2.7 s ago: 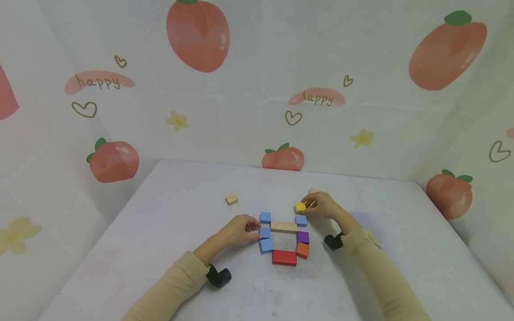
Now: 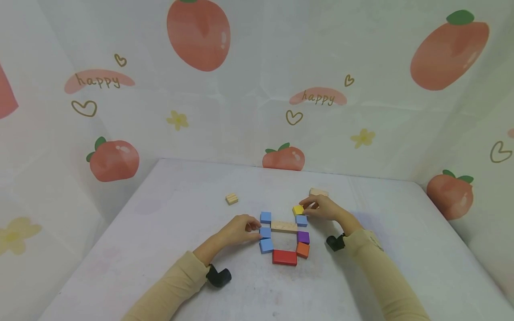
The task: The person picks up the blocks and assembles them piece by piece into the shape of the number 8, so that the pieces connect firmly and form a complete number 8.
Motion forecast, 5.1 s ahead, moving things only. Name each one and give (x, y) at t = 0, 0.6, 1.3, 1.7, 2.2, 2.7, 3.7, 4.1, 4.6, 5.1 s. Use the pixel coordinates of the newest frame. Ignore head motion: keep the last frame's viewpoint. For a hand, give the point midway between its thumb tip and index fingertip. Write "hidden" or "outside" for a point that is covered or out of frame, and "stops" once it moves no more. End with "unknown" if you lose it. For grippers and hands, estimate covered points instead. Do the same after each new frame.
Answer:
small plain wooden block: (232, 199) (232, 199) (232, 198) (232, 199) (232, 198) (234, 198) (250, 197) (256, 199) (262, 203) (265, 205)
left hand: (259, 234) (250, 223) (229, 198) (226, 198) (226, 200) (227, 199) (244, 199) (251, 201) (258, 204) (261, 206)

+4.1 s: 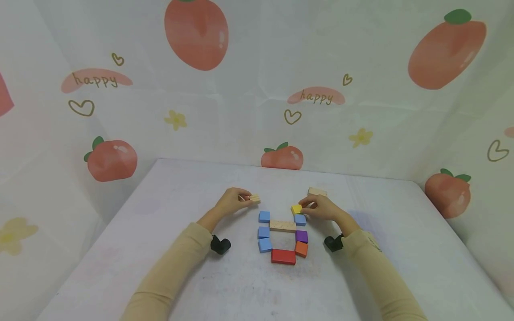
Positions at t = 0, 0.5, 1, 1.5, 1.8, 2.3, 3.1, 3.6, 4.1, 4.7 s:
small plain wooden block: (255, 199) (261, 202) (264, 204) stops
left hand: (249, 201) (256, 203) (260, 205) stops

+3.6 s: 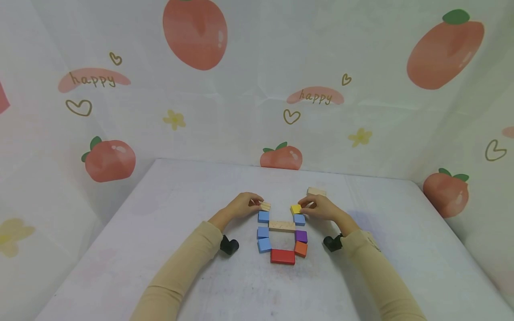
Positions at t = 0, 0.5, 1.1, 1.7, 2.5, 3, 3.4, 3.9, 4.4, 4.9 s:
right hand: (298, 209) (298, 210) (298, 210) (298, 209) (315, 196) (322, 195) stops

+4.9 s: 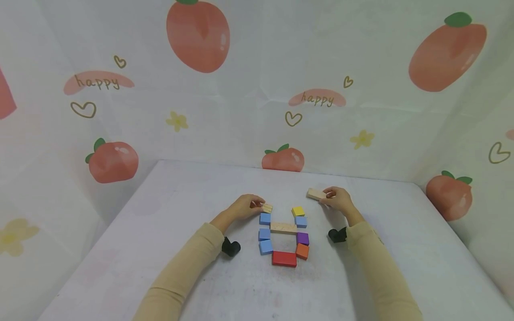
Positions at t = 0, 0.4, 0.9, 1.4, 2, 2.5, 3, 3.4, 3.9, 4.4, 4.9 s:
medium plain wooden rectangular block: (316, 194) (313, 194) (308, 193) (298, 194) (287, 196) (284, 199) (283, 201) stops
right hand: (321, 198) (318, 196) (312, 195) (303, 196) (292, 199) (288, 202) (287, 203) stops

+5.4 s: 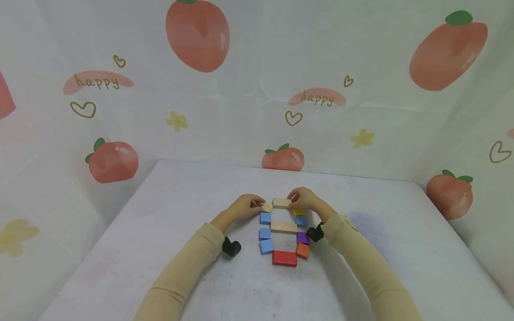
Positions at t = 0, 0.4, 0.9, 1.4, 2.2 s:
right hand: (286, 205) (286, 205) (285, 205) (288, 204) (298, 211)

